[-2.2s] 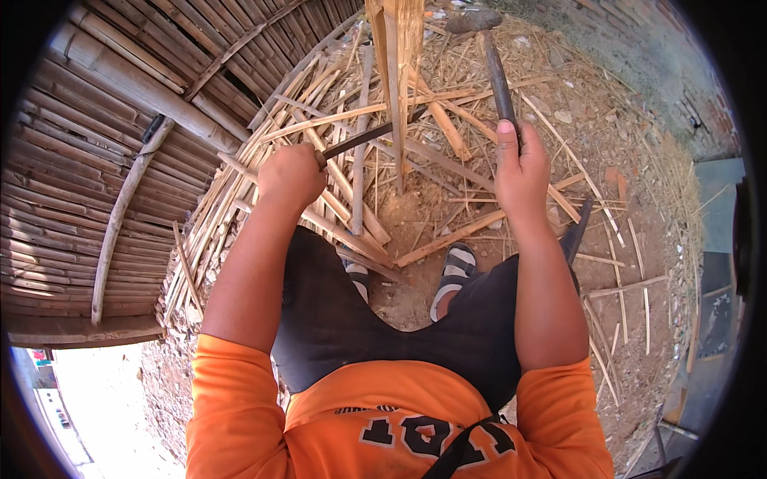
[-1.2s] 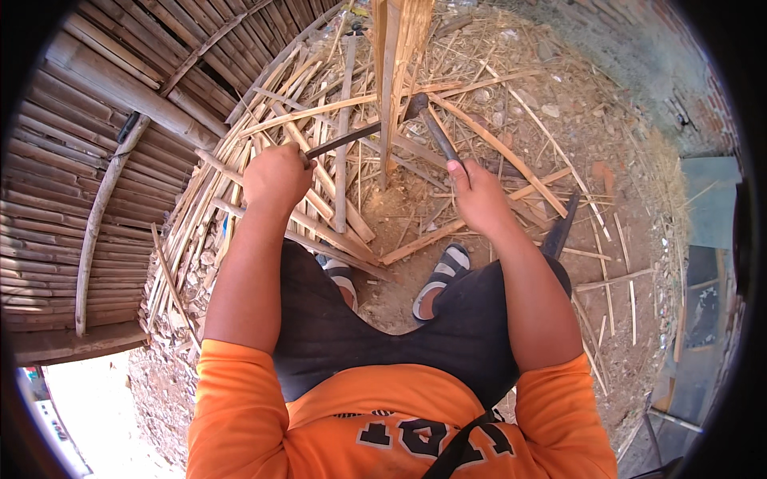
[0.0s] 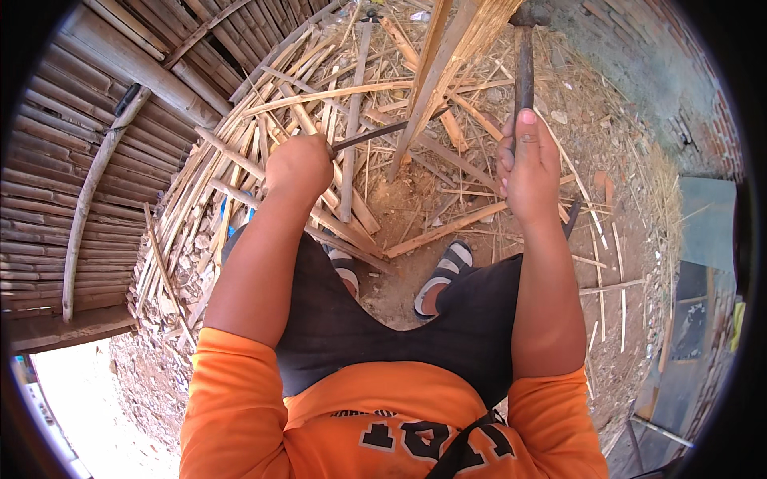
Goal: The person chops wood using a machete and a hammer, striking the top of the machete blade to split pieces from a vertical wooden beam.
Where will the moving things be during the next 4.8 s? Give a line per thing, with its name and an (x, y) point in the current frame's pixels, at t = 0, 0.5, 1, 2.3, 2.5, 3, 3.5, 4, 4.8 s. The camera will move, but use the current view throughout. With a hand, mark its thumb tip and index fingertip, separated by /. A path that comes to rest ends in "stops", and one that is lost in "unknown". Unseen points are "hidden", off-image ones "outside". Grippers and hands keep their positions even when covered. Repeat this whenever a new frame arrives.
hammer: (525, 72) (502, 90) (467, 118) (495, 100) (445, 140) (450, 131) (466, 125) (469, 113) (437, 131)
splintered wooden beam: (449, 66) (428, 68) (430, 70) (423, 70) (430, 63) (439, 62) (426, 68) (419, 65) (426, 66)
left hand: (316, 156)/(315, 154) (313, 157)/(313, 154) (318, 159)/(316, 156) (324, 166)/(319, 161) (326, 164)/(324, 159) (327, 165)/(327, 163) (327, 162)/(323, 156) (328, 162)/(324, 156) (330, 165)/(328, 163)
right hand: (516, 117)/(494, 139) (492, 132)/(478, 154) (471, 150)/(468, 165) (483, 139)/(471, 157) (451, 158)/(451, 175) (454, 154)/(453, 173) (463, 149)/(458, 166) (465, 141)/(458, 161) (443, 154)/(441, 173)

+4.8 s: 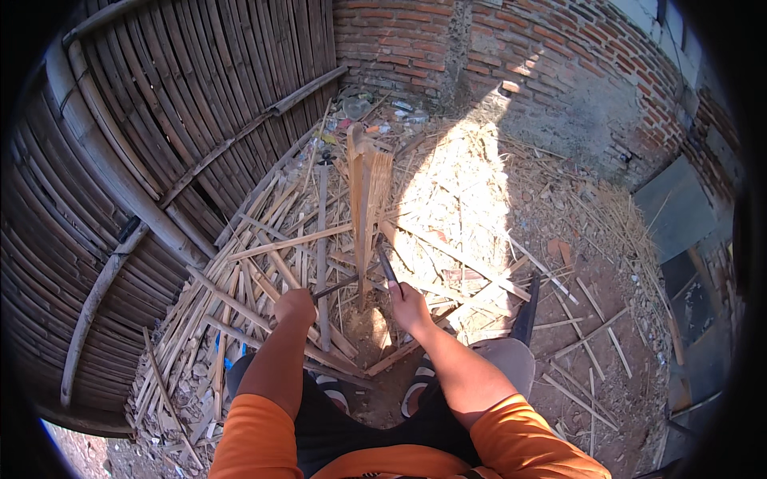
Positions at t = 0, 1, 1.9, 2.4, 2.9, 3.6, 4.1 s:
hammer: (387, 266) (396, 261) (397, 270) (393, 284) (429, 219) (412, 247) (411, 245)
splintered wooden beam: (372, 210) (352, 198) (383, 206) (375, 208) (377, 196) (389, 205) (397, 211)
right hand: (394, 284)/(397, 298) (402, 277)/(408, 292) (400, 288)/(405, 299) (401, 290)/(405, 302) (431, 245)/(421, 266) (407, 274)/(410, 289) (409, 272)/(412, 288)

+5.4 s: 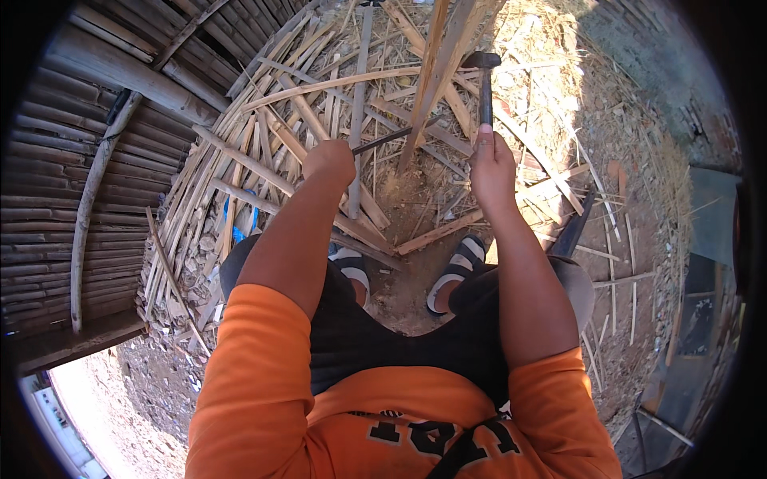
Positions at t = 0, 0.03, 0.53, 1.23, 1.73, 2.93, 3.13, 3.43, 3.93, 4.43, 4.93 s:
machete with wooden handle: (383, 140) (382, 141) (381, 142) (380, 143) (387, 148) (383, 150) (389, 151) (385, 150) (382, 151) (380, 150) (381, 157)
hammer: (485, 98) (488, 95) (486, 102) (449, 162) (459, 132) (468, 104) (447, 139) (467, 115) (446, 132) (444, 150) (436, 155)
splintered wooden beam: (440, 66) (438, 68) (436, 70) (424, 62) (451, 74) (437, 76) (447, 79) (436, 79) (429, 77) (420, 75) (419, 74)
right hand: (479, 130)/(469, 149) (480, 128)/(469, 147) (472, 137)/(467, 159) (457, 169)/(461, 184) (462, 149)/(463, 169) (462, 132)/(460, 154) (452, 154)/(457, 174) (460, 142)/(460, 161) (453, 150)/(453, 167) (450, 160)/(453, 177) (444, 160)/(446, 181)

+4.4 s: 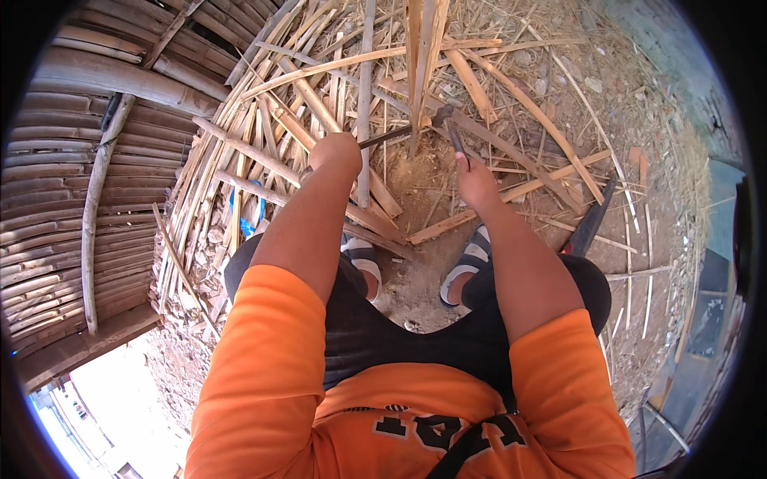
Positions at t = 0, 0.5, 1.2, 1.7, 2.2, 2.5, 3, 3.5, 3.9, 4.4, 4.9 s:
machete with wooden handle: (386, 137) (388, 143) (399, 136) (393, 143) (391, 144) (388, 145) (387, 149) (386, 152) (380, 157) (393, 151) (397, 73)
hammer: (454, 135) (446, 140) (454, 145) (432, 146) (432, 143) (470, 101) (458, 117) (447, 117) (441, 124) (444, 138) (581, 43)
splintered wooden beam: (425, 54) (424, 53) (440, 61) (431, 54) (420, 58) (411, 63) (414, 69) (384, 73) (313, 64) (286, 79) (333, 110)
thin split wood strip: hidden hidden hidden hidden hidden hidden hidden hidden (326, 49) (283, 92) hidden
left hand: (347, 164)/(342, 159) (347, 166)/(345, 162) (366, 163)/(360, 161) (363, 168)/(358, 167) (360, 171)/(356, 170) (356, 172)/(353, 171) (355, 173)/(353, 171) (355, 177)/(351, 177) (353, 183)/(345, 180) (367, 182)/(355, 180) (388, 123)/(366, 132)
right hand: (461, 147)/(465, 163) (454, 146)/(457, 167) (463, 155)/(469, 180) (438, 159)/(449, 177) (448, 156)/(458, 179) (470, 124)/(469, 147) (460, 138)/(458, 157) (447, 139)/(447, 157) (443, 139)/(444, 159) (446, 149)/(446, 172) (581, 70)/(559, 101)

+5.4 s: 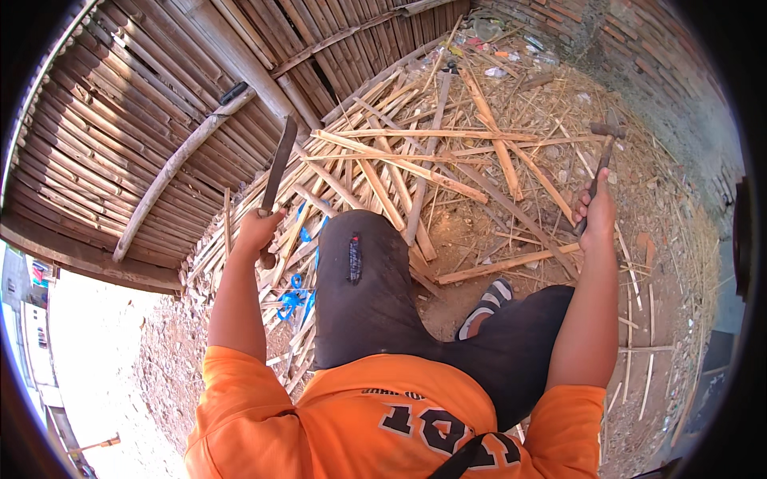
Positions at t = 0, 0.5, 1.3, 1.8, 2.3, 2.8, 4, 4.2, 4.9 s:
machete with wooden handle: (276, 177) (294, 315) (265, 88) (363, 98) (366, 97) (362, 96) (274, 117) (262, 125) (252, 124)
hammer: (603, 162) (598, 183) (556, 152) (535, 168) (519, 199) (510, 201) (624, 199) (633, 193) (439, 88)
gray-brown wooden slat: (513, 210) (513, 210) (513, 210) (513, 210) (513, 210) (500, 207) (623, 228) (628, 225) (382, 198)
left hand: (286, 214)/(276, 224) (306, 343)/(299, 348) (300, 106)/(300, 119) (383, 115)/(381, 127) (382, 112)/(381, 124) (380, 111)/(377, 122) (299, 113)/(303, 124) (287, 117)/(294, 127) (277, 118)/(284, 127)
right hand: (606, 170)/(588, 188) (607, 172)/(597, 186) (542, 162)/(540, 177) (525, 190)/(535, 198) (516, 228)/(525, 223) (515, 225)/(519, 217) (639, 241)/(645, 225) (636, 240)/(644, 223) (426, 117)/(441, 116)

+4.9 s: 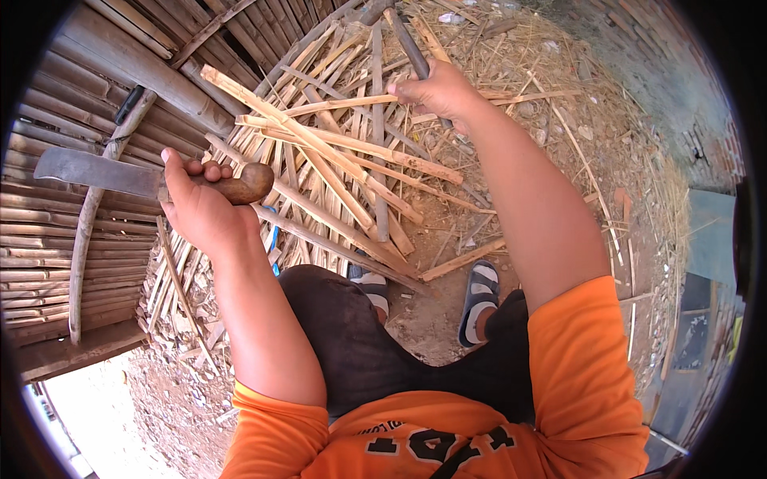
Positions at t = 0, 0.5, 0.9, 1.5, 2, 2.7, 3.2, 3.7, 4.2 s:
machete with wooden handle: (134, 180) (162, 156) (170, 145) (206, 117) (250, 86) (244, 93) (208, 116) (201, 126) (187, 142)
hammer: (409, 48) (459, 180) (434, 206) (513, 149) (505, 149) (494, 154) (576, 167) (597, 253) (514, 177)
splintered wooden beam: (354, 143) (358, 143) (348, 170) stops
thick pale wood plank: (465, 92) (465, 92) (465, 92) (465, 92) (464, 93) (458, 98) (520, 124) (505, 178) (505, 178)
left hand: (168, 154)/(182, 165) (191, 135)/(206, 147) (203, 127)/(215, 140) (241, 112)/(248, 127) (283, 99)/(287, 115) (282, 102)/(285, 118) (253, 110)/(255, 124) (247, 118)/(249, 132) (227, 132)/(227, 148)
right hand: (392, 91)/(411, 86) (458, 197)/(469, 201) (448, 221)/(462, 224) (497, 165)/(503, 171) (492, 168)/(501, 169) (480, 176)/(489, 175) (579, 208)/(587, 202) (589, 283)/(597, 282) (515, 204)/(523, 200)

